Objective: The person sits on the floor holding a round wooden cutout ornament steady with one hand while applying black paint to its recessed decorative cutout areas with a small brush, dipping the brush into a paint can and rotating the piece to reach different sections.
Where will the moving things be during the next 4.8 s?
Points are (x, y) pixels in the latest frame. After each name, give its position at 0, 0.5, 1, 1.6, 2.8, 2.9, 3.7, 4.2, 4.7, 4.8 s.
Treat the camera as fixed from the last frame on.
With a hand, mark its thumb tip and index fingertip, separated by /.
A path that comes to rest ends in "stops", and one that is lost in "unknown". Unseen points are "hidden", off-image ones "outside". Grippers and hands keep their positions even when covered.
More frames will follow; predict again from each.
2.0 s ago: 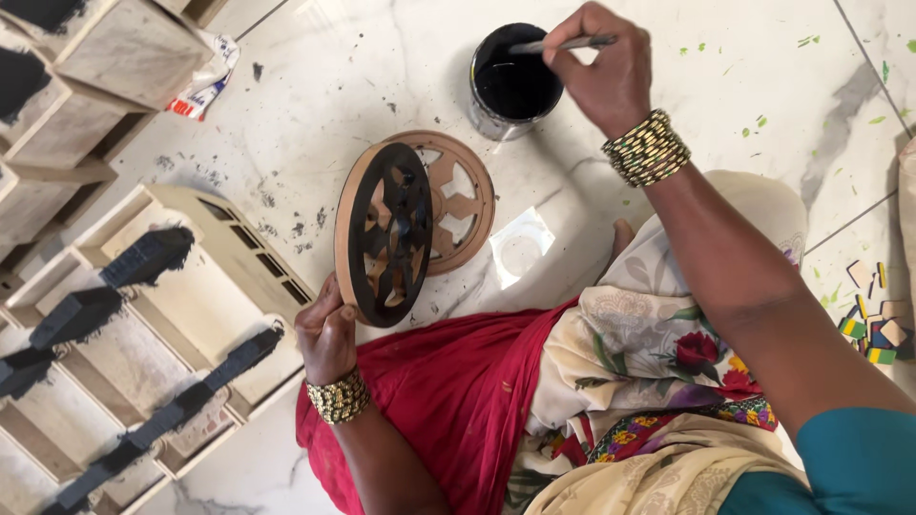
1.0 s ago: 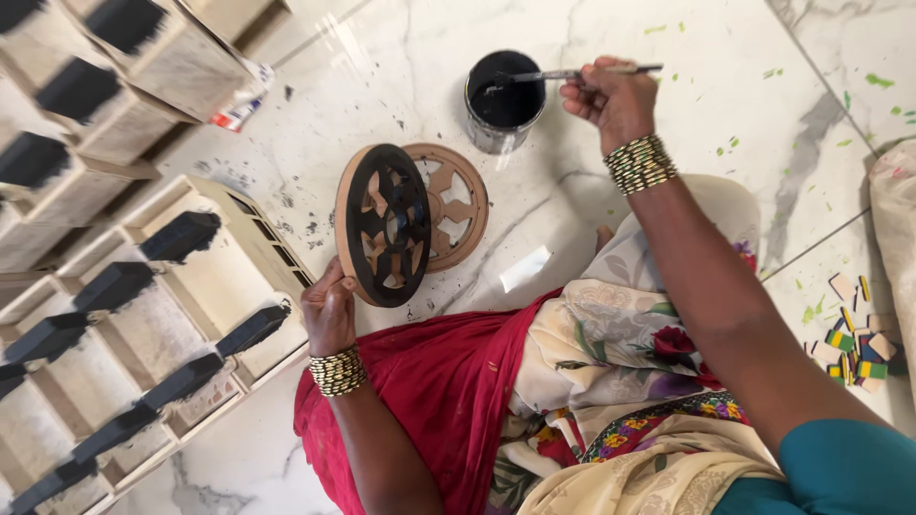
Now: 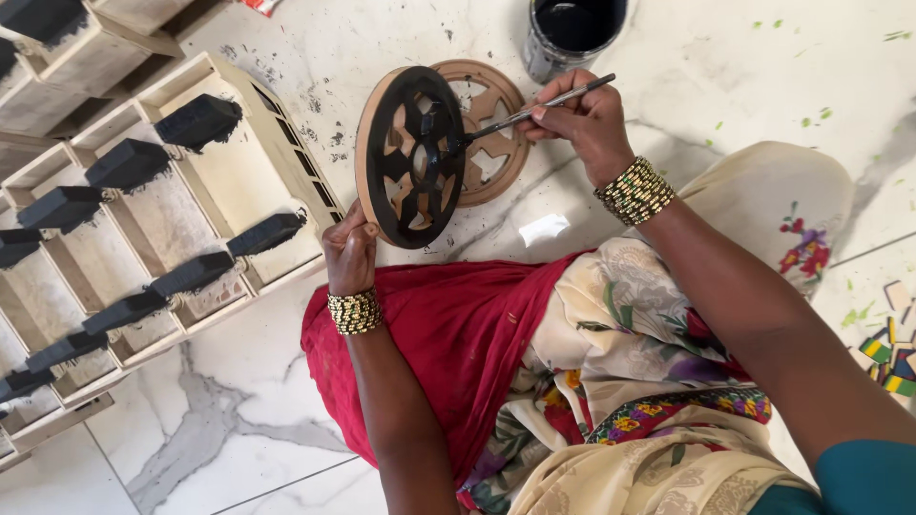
black-painted round wooden cutout wheel: (412, 157) (416, 173) (413, 175) (405, 179) (412, 175) (412, 176) (413, 175) (410, 170) (393, 162) (391, 161)
small paintbrush: (532, 112) (508, 134) (510, 137) (506, 138) (502, 139) (516, 132) (492, 138) (515, 125) (500, 150) (502, 150)
left hand: (371, 230)/(374, 195) (367, 256)/(375, 222) (364, 259)/(373, 225) (352, 260)/(361, 235) (361, 258)/(371, 227) (361, 259)/(370, 227) (366, 258)/(371, 221) (359, 247)/(365, 216) (341, 229)/(350, 207) (339, 229)/(347, 205)
right hand: (539, 107)/(546, 97) (503, 138)/(508, 129) (506, 137)/(510, 131) (500, 139)/(507, 135) (496, 140)/(510, 134) (498, 133)/(512, 129) (493, 139)/(500, 138) (509, 130)/(521, 124) (501, 154)/(514, 148) (498, 151)/(510, 147)

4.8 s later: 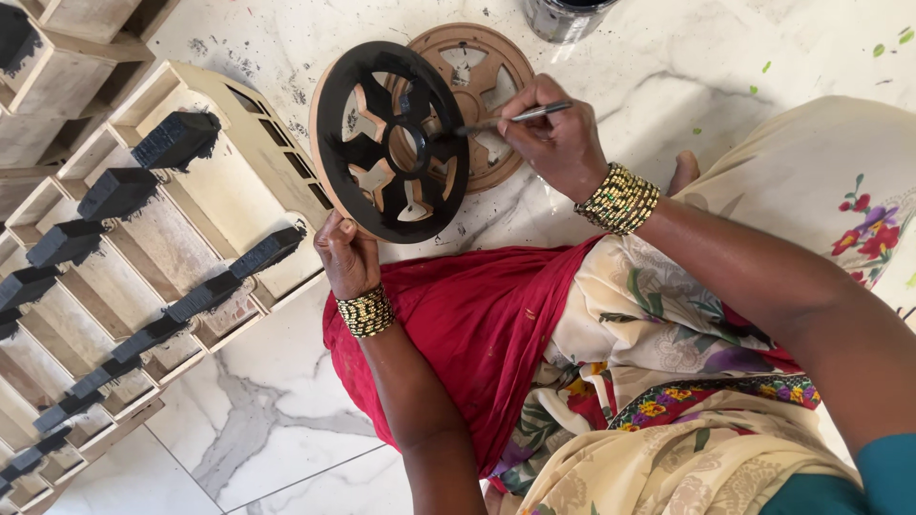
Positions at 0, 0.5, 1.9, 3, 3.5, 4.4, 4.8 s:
black-painted round wooden cutout wheel: (391, 142) (391, 141) (420, 134) (419, 135) (415, 142) (426, 111) (425, 111)
small paintbrush: (508, 120) (505, 111) (503, 160) outside outside (606, 70) (524, 130)
left hand: (346, 222)/(352, 195) (343, 219)/(348, 190) (395, 219)/(393, 181) (391, 209)/(390, 176) (385, 220)/(383, 183) (400, 178)/(407, 152) (401, 178)/(408, 151)
right hand: (504, 122)/(517, 117) (497, 111)/(512, 105) (508, 167)/(510, 161) outside outside (622, 67)/(632, 57) (525, 135)/(530, 126)

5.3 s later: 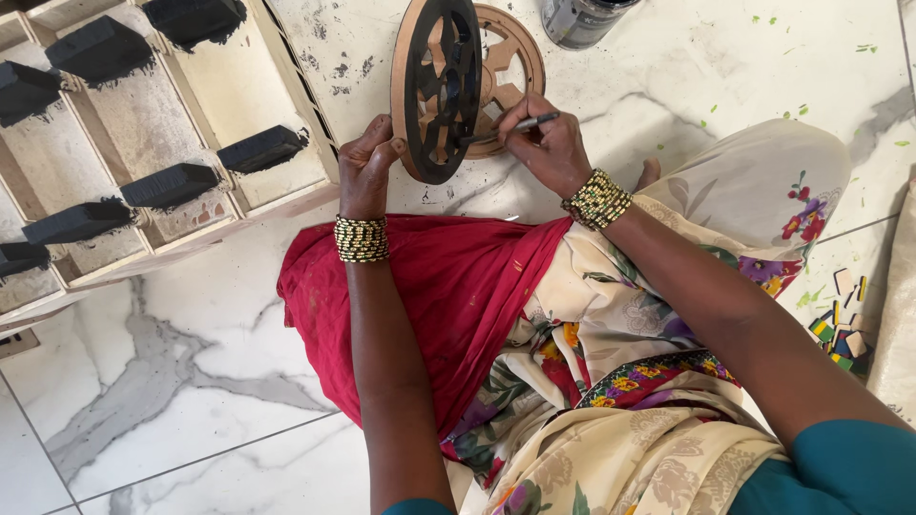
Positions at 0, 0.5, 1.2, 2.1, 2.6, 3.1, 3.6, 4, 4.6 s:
small paintbrush: (507, 130) (507, 126) (515, 112) (520, 122) (494, 146) (510, 142) (505, 133) (517, 125) (489, 159)
left hand: (399, 143)/(406, 139) (391, 152)/(397, 149) (393, 148)/(397, 146) (397, 150)/(401, 144) (405, 145)/(414, 117) (406, 145)/(415, 116) (394, 153)/(402, 128) stops
right hand: (507, 136)/(508, 129) (502, 139)/(504, 131) (518, 115)/(521, 107) (514, 131)/(522, 125) (498, 158)/(505, 154) (513, 144)/(521, 142) (502, 140)/(509, 131) (514, 134)/(521, 130) (493, 175)/(501, 167)

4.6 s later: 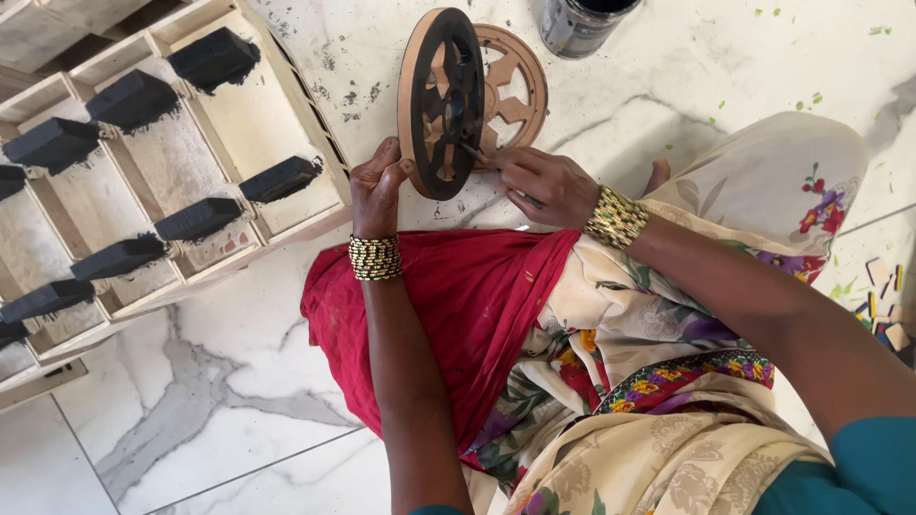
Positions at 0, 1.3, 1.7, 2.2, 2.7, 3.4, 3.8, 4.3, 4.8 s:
black-painted round wooden cutout wheel: (444, 103) (430, 118) (407, 127) stops
small paintbrush: (498, 172) (590, 39) (552, 76) (502, 158) (493, 171) (504, 150) (507, 164) stops
left hand: (404, 168)/(414, 155) (389, 188)/(395, 158) (359, 191)/(364, 171) (359, 179)/(360, 156) (356, 175)/(361, 151) (358, 174)/(363, 152) (360, 175)/(366, 152) stops
right hand: (503, 187)/(510, 179) (580, 48)/(594, 44) (552, 79)/(567, 70) (502, 170)/(509, 165) (497, 185)/(501, 176) (506, 167)/(512, 162) (505, 176)/(514, 172) (502, 182)/(506, 174) (505, 184)/(506, 172)

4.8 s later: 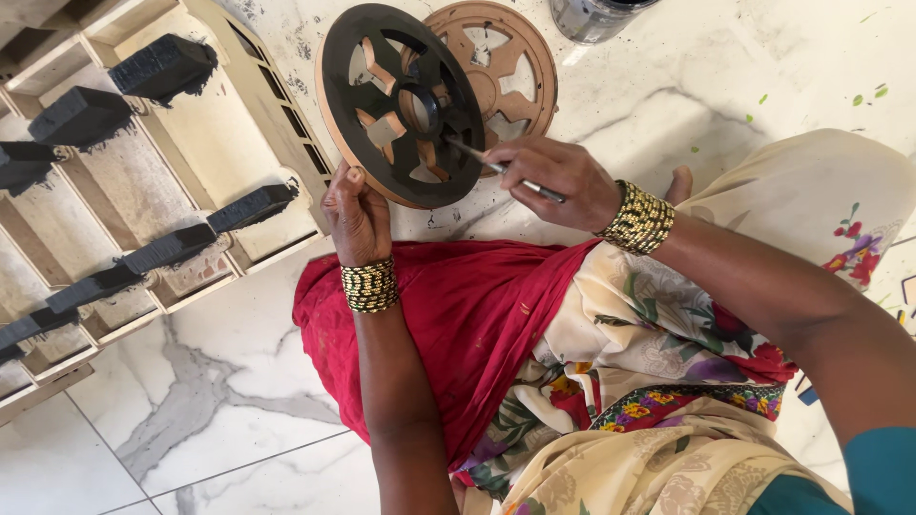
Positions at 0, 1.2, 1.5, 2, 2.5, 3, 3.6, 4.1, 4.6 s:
small paintbrush: (504, 169) (511, 167) (514, 153) (519, 159) (513, 168) (509, 170) (504, 159) (514, 148) (540, 115)
left hand: (354, 169)/(356, 140) (348, 174)/(354, 150) (349, 168)/(352, 149) (348, 168)/(354, 144) (351, 168)/(357, 148) (348, 167)/(351, 149) (355, 173)/(362, 152) (357, 173)/(363, 146) (355, 176)/(362, 157)
right hand: (505, 185)/(506, 174) (524, 188)/(526, 187) (519, 177)/(527, 173) (516, 178)/(523, 173) (520, 187)/(525, 184) (514, 187)/(514, 179) (511, 175)/(515, 174) (523, 156)/(529, 154) (528, 128)/(538, 119)

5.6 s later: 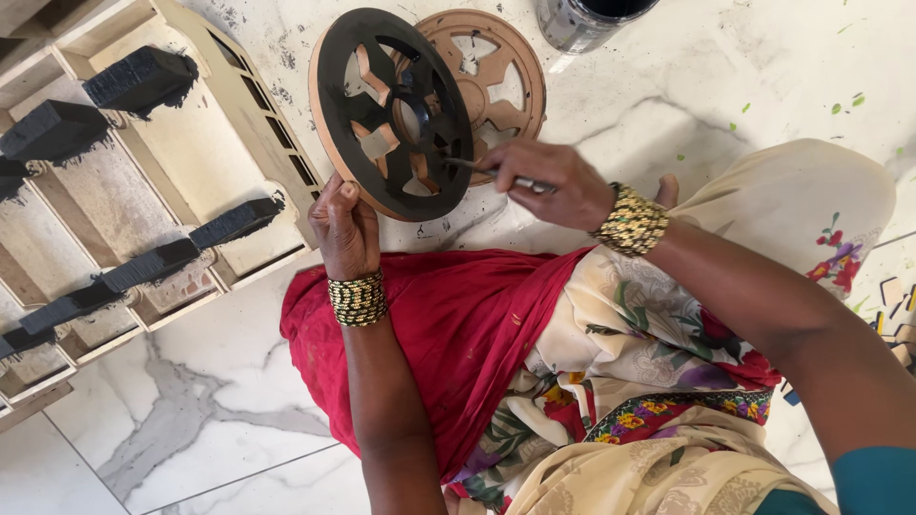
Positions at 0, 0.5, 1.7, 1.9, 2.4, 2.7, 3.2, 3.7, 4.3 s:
small paintbrush: (497, 173) (490, 175) (525, 159) (523, 182) (545, 160) (530, 128) (524, 130) (531, 109) (534, 80)
right hand: (499, 184)/(503, 182) (504, 196)/(509, 188) (522, 168)/(527, 166) (525, 185)/(534, 182) (527, 168)/(536, 166) (525, 137)/(538, 133) (515, 142)/(529, 137) (527, 118)/(542, 112) (536, 91)/(552, 85)

